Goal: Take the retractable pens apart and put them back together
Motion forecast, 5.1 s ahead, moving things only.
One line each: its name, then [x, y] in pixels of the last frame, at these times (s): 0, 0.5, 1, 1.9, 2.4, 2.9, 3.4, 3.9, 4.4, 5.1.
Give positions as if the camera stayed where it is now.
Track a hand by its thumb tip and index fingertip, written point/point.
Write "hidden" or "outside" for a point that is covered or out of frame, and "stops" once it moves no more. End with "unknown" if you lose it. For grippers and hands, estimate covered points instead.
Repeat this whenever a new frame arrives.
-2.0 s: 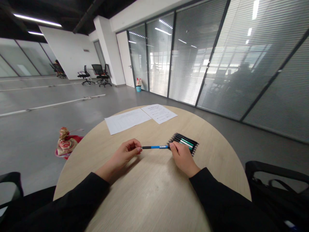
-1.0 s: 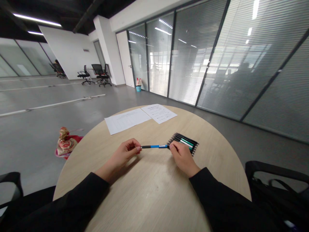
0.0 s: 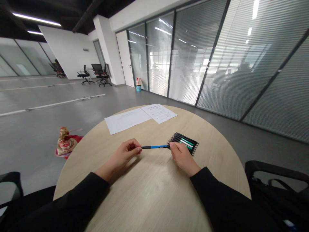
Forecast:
right hand: [170, 142]/[174, 154] [170, 141]/[173, 155] [169, 145]/[168, 154] [165, 152]/[162, 153] [164, 151]/[162, 154] [164, 153]/[161, 154] [164, 152]/[162, 154] [164, 154]/[162, 155] stops

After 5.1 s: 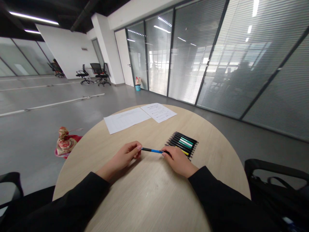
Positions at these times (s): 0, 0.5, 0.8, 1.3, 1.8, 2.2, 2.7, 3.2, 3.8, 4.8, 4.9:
left hand: [143, 148]/[141, 154] [143, 148]/[140, 154] [142, 146]/[137, 157] [143, 148]/[140, 149] [142, 148]/[139, 147] [141, 148]/[140, 146] [140, 146]/[138, 145] [139, 155]/[140, 154] [140, 154]/[141, 152] [138, 145]/[138, 148] [138, 144]/[137, 147]

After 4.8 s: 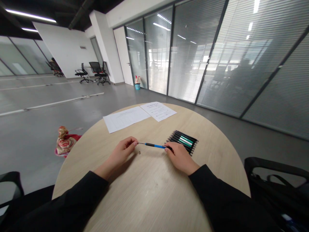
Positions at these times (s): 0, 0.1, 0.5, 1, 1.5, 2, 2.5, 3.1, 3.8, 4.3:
blue retractable pen with black grip: [159, 146] [159, 146] [162, 142] [164, 140] [159, 148] [158, 152] stops
thin ink refill: [142, 143] [141, 142] [141, 140] [137, 137] [143, 142] [144, 146] [144, 147] [146, 150] [153, 155] [152, 156]
left hand: [138, 143]/[137, 146] [137, 143]/[136, 146] [133, 140]/[132, 143] [129, 138]/[129, 140] [135, 141]/[134, 144] [139, 144]/[137, 148] [140, 146]/[139, 149] [142, 147]/[140, 150] [136, 150]/[135, 151] [133, 151]/[133, 154]
right hand: [166, 148]/[163, 150] [166, 148]/[163, 149] [169, 145]/[166, 145] [171, 143]/[168, 143] [166, 150]/[164, 150] [165, 155]/[163, 155] [163, 157]/[162, 154] [161, 157]/[162, 159] [163, 159]/[163, 162] [162, 160]/[163, 162]

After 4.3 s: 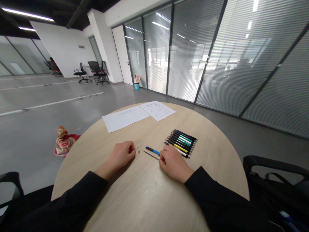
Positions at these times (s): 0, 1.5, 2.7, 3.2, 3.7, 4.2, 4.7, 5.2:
blue retractable pen with black grip: [157, 153] [157, 153] [158, 152] [158, 148] [163, 140] [163, 140] [163, 142] [165, 142]
thin ink refill: [151, 155] [151, 155] [151, 158] [152, 157] [150, 150] [141, 140] [143, 142] [145, 146]
left hand: [133, 151]/[132, 153] [130, 147]/[132, 148] [144, 155]/[144, 160] [145, 156]/[143, 160] [140, 153]/[141, 158] [134, 146]/[135, 148] [135, 147]/[136, 150] [137, 149]/[137, 154]
right hand: [162, 159]/[162, 162] [167, 149]/[165, 151] [164, 155]/[165, 156] [165, 152]/[165, 154] [170, 146]/[169, 147] [171, 145]/[170, 146] [171, 145]/[170, 146] [174, 143]/[171, 144]

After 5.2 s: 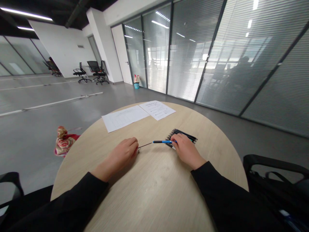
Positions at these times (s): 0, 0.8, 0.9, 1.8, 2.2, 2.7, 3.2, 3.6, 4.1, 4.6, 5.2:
blue retractable pen with black grip: [165, 142] [159, 148] [159, 149] [159, 148] [158, 148] [158, 148] [158, 149] [157, 149] [157, 148] stops
left hand: [137, 148]/[137, 153] [142, 150]/[145, 149] [142, 150]/[145, 148] [141, 148]/[142, 152] [140, 148]/[141, 152] [140, 148]/[139, 151] [140, 148]/[139, 151] [141, 148]/[141, 153] [141, 147]/[142, 149] [137, 150]/[145, 150] [135, 149]/[135, 152]
right hand: [174, 142]/[171, 143] [167, 149]/[164, 148] [167, 149]/[164, 151] stops

